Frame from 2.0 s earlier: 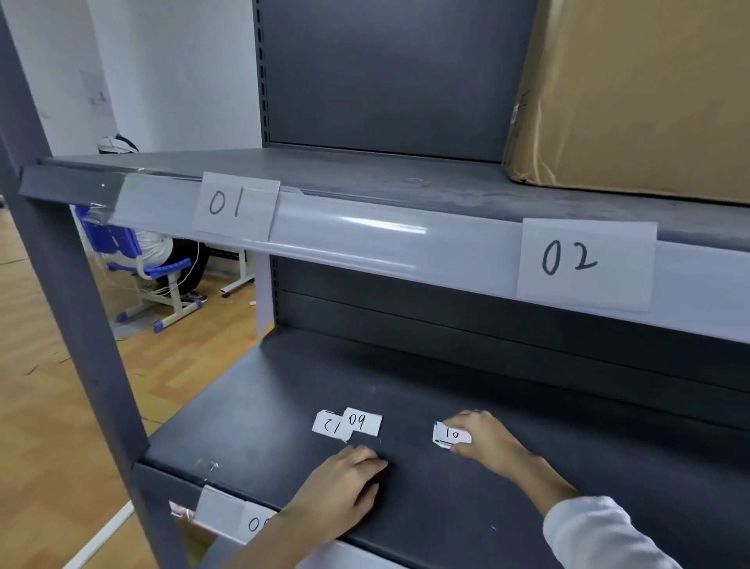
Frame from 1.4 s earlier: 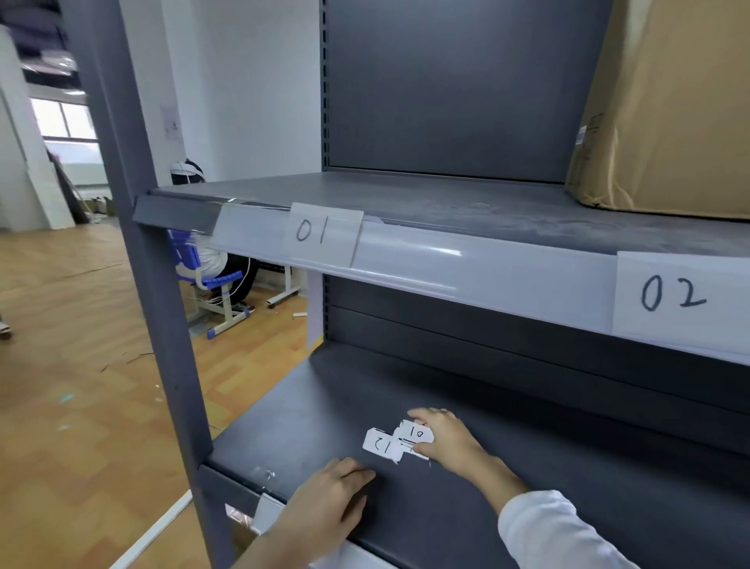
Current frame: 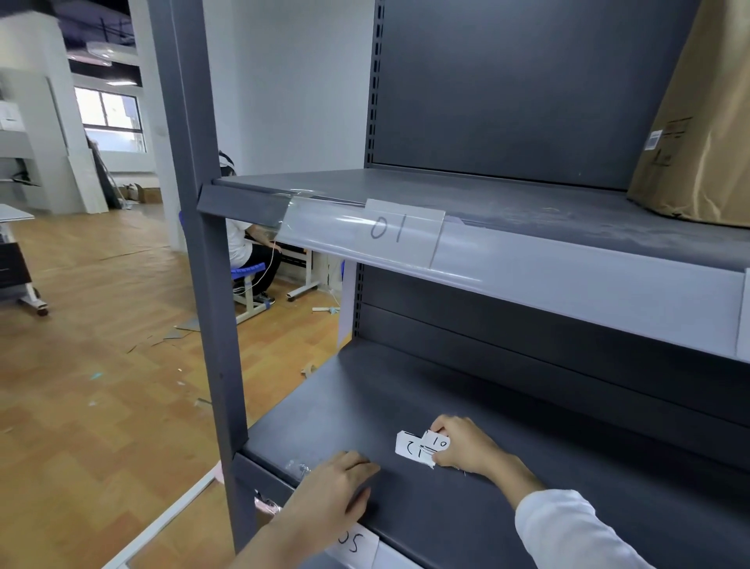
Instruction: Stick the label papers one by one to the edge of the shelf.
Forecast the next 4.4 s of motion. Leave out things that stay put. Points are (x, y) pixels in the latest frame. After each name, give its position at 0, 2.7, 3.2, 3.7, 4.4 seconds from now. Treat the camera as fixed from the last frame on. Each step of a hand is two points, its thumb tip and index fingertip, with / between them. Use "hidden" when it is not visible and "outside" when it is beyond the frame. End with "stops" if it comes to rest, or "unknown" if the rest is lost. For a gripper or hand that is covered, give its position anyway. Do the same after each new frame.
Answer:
white paper label 10: (436, 442) hidden outside outside outside

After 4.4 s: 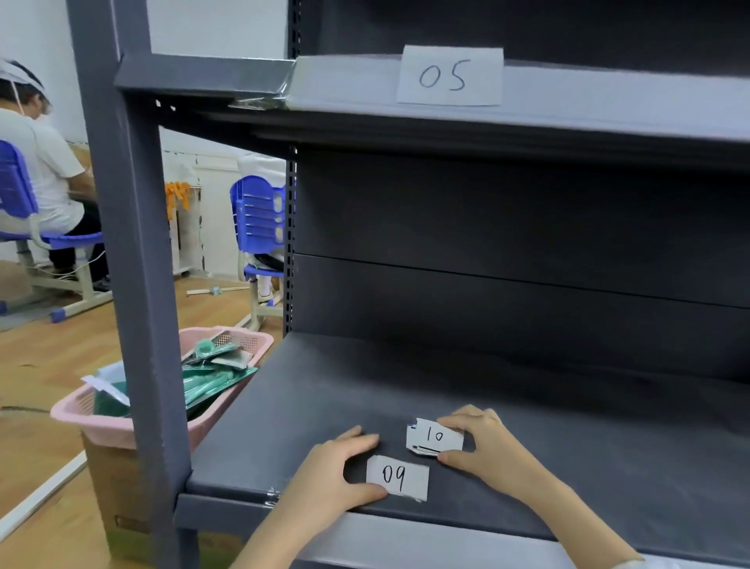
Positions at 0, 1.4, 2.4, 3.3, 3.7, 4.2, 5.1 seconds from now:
white paper label 09: (397, 476) (388, 453) (387, 534) stops
white paper label 10: (436, 436) hidden (439, 444) (440, 440) (447, 432) (545, 442) (666, 526)
left hand: (387, 480)/(380, 417) (349, 524)/(361, 498) (339, 533)/(346, 528) (337, 527)/(348, 519) (507, 543)/(517, 546) outside/(564, 541) outside/(612, 560)
right hand: (436, 449)/(425, 430) (400, 446)/(400, 445) (399, 511)/(395, 530) (445, 443)/(454, 448) (465, 431)/(461, 430) (563, 437)/(553, 439) (652, 509)/(673, 518)

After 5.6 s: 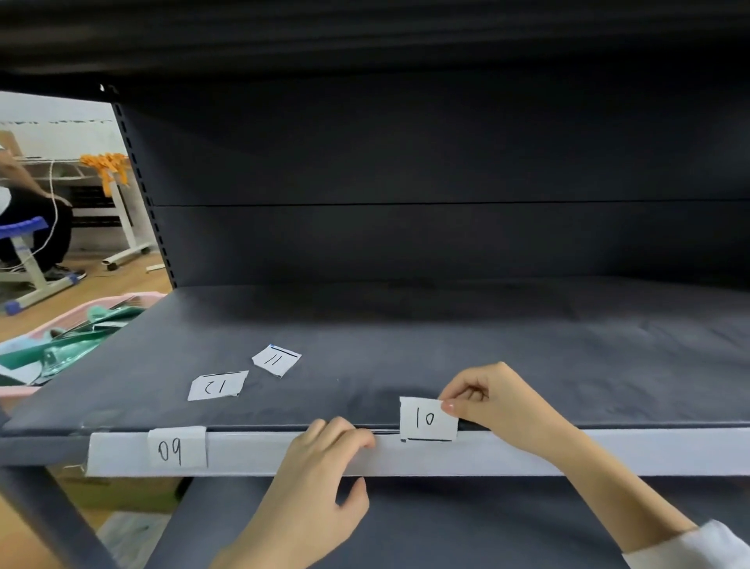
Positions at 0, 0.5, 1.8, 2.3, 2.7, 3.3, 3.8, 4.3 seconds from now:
white paper label 10: (428, 419) (440, 443) hidden hidden (438, 447) stops
white paper label 11: (275, 360) (275, 360) hidden hidden hidden (685, 375) (663, 427) (670, 444)
right hand: (438, 402)/(437, 410) (455, 413)/(446, 427) unknown

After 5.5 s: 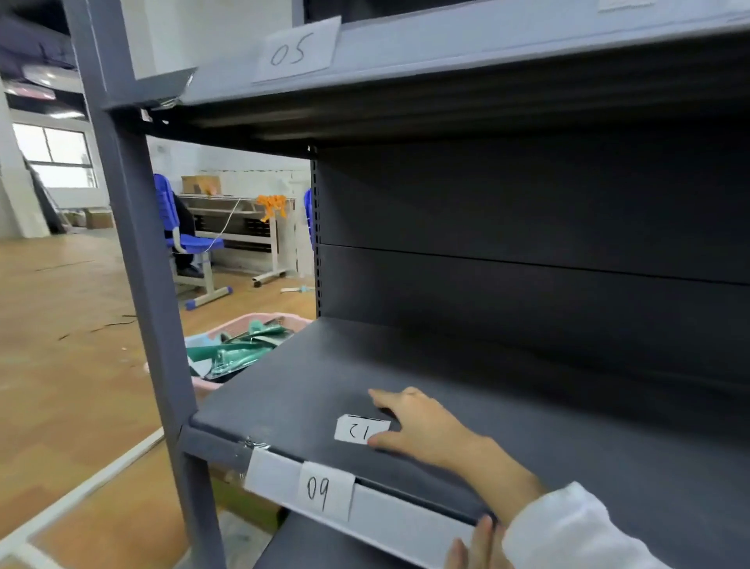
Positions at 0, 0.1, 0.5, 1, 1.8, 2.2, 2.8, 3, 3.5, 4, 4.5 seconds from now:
white paper label 12: (361, 431) hidden hidden hidden outside outside outside outside outside hidden outside

